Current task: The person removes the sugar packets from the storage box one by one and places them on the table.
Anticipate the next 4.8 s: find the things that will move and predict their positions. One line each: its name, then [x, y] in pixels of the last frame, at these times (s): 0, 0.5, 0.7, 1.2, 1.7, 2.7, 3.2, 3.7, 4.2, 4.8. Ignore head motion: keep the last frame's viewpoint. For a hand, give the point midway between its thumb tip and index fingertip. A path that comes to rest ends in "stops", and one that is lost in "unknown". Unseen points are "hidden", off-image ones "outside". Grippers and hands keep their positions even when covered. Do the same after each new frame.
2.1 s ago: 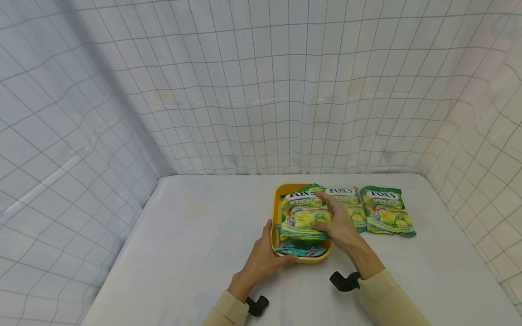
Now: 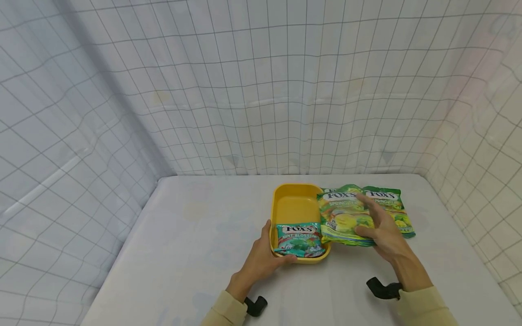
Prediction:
green Fox's candy packet: [346, 216] [352, 218] [355, 219] [358, 228] [355, 237] [352, 247] stops
right hand: [346, 211] [353, 213] [356, 214] [359, 221] [355, 230] [351, 241] [350, 239] [354, 235] [357, 233] [352, 224]

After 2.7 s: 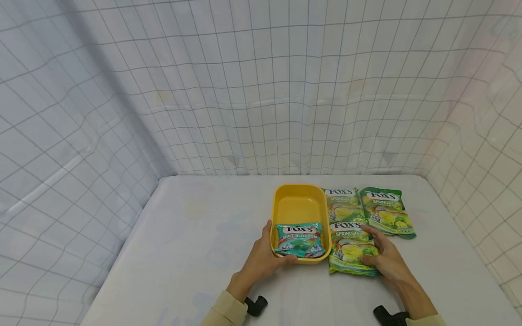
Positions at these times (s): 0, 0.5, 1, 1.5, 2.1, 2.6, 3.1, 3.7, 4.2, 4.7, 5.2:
right hand: [352, 241] [351, 240] [355, 236] [357, 233] [352, 225] [341, 218] [326, 214] [308, 210] [300, 216] [296, 220] [295, 221]

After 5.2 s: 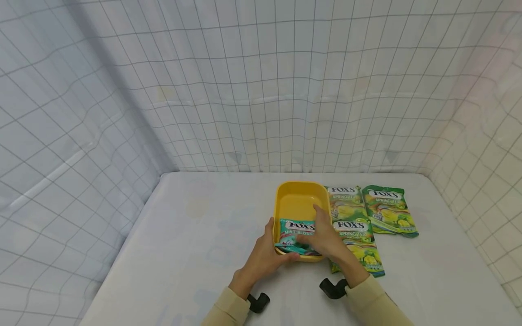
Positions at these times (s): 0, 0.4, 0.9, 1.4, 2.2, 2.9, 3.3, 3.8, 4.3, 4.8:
teal Fox's Mint Blossom candy packet: [300, 239] [299, 237] [298, 234] [298, 234] [298, 231] [299, 227] [303, 225] [308, 222] [318, 220] [334, 221]
right hand: [298, 219] [299, 221] [299, 224] [299, 225] [293, 225] [298, 219] [302, 216] [309, 213] [319, 212] [333, 213]

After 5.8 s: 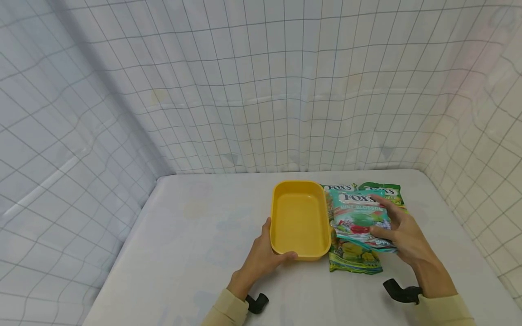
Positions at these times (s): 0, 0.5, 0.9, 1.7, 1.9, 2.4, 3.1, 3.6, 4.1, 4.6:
teal Fox's Mint Blossom candy packet: [361, 220] [378, 223] [389, 225] [404, 230] [406, 232] [404, 239] [403, 245] stops
right hand: [359, 211] [376, 215] [388, 218] [404, 222] [405, 223] [403, 229] [398, 236] [399, 237] [400, 239] [401, 232]

